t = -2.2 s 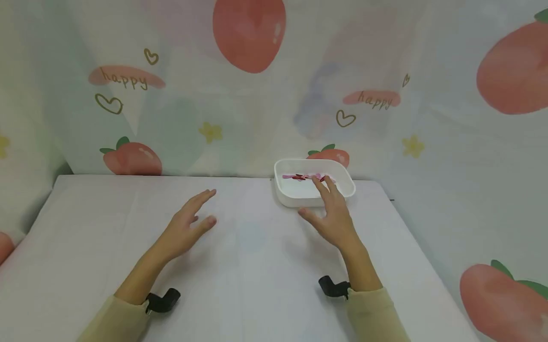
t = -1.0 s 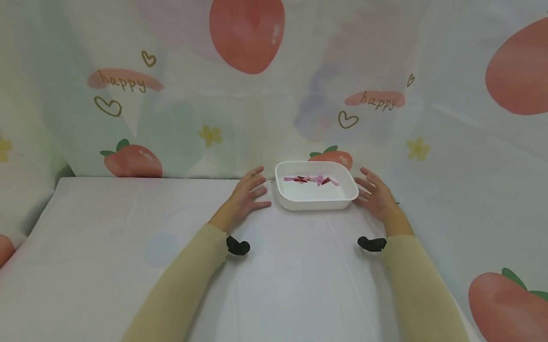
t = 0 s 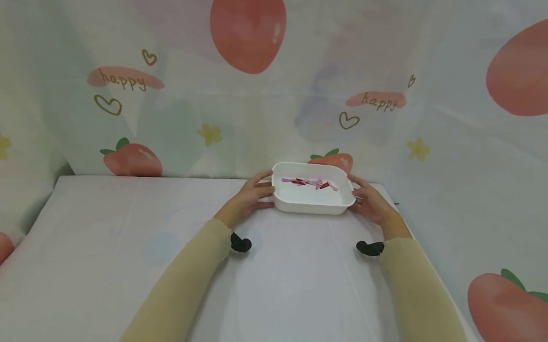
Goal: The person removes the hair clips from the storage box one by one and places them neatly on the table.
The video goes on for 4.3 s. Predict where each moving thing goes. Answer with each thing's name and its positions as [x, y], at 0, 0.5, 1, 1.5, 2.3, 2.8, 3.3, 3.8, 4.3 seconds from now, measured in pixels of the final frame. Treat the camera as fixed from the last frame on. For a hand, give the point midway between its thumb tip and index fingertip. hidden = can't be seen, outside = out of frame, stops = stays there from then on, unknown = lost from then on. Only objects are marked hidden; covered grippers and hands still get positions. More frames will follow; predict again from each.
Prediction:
white plastic storage box: [313, 188] [307, 192] [299, 199] [288, 206] [270, 220] [259, 229] [247, 237] [238, 240] [238, 237]
left hand: [283, 180] [277, 184] [267, 190] [254, 199] [234, 214] [221, 224] [207, 233] [197, 236] [198, 234]
right hand: [359, 183] [354, 189] [348, 196] [339, 202] [325, 216] [316, 225] [305, 231] [297, 234] [297, 231]

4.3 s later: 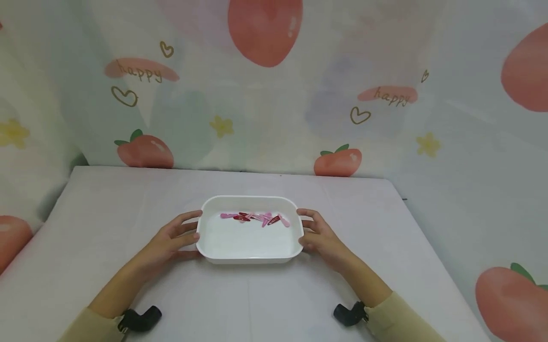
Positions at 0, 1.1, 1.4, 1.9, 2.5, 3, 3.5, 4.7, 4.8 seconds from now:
red hair clip: [274, 219] [274, 219] [274, 219] [268, 231] [271, 238] [265, 233] [269, 214] [319, 201] [318, 202]
right hand: [308, 224] [287, 201] [284, 203] [273, 211] [277, 232] [275, 232] [276, 215] [327, 194] [326, 195]

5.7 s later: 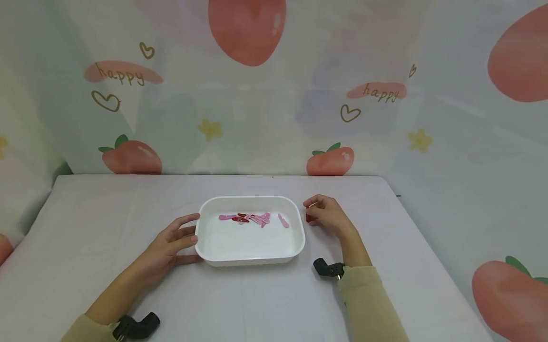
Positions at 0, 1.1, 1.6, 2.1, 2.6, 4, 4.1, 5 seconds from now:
right hand: [316, 208] [311, 199] [292, 200] [273, 201] [266, 208] [264, 226] stops

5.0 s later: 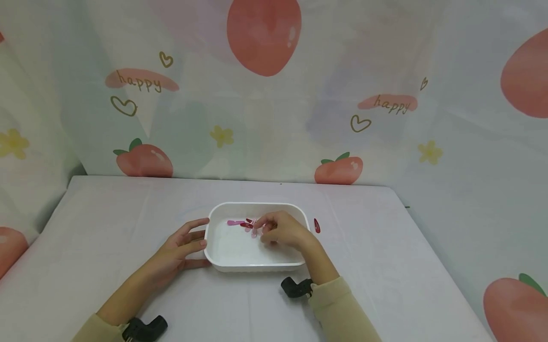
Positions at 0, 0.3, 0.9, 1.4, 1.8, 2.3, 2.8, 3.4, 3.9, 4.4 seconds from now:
light pink hair clip: [261, 229] [261, 222] [275, 215] [308, 211] [322, 212] [327, 218] [327, 220] [324, 223] stops
right hand: [269, 234] [269, 223] [283, 209] [316, 203] [330, 204] [336, 209] [335, 213] [333, 217] [332, 211] [314, 206]

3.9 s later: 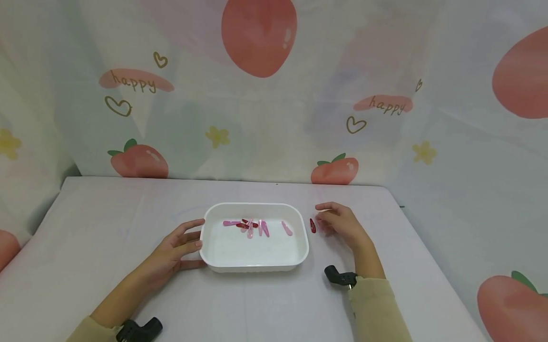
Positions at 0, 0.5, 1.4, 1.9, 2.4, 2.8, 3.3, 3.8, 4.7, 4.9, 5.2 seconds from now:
bright pink hair clip: [265, 229] [265, 229] [265, 229] [265, 229] [265, 229] [262, 228] [264, 225] [263, 217] [265, 203] [267, 204] [271, 204]
right hand: [328, 211] [310, 206] [278, 207] [275, 209] [272, 217] [270, 227] [274, 224] [268, 215] [274, 202] [275, 202] [279, 201]

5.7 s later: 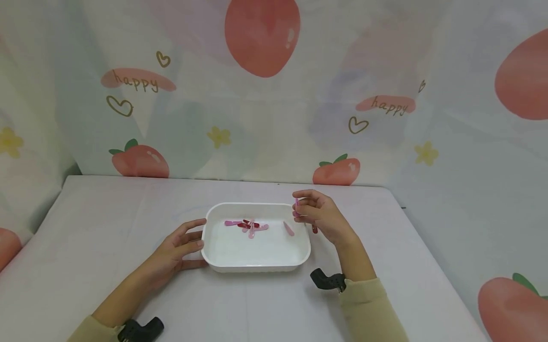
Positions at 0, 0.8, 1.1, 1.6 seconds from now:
bright pink hair clip: [296, 206] [324, 208] [327, 211] [330, 215]
right hand: [305, 202] [332, 201] [335, 204] [338, 208]

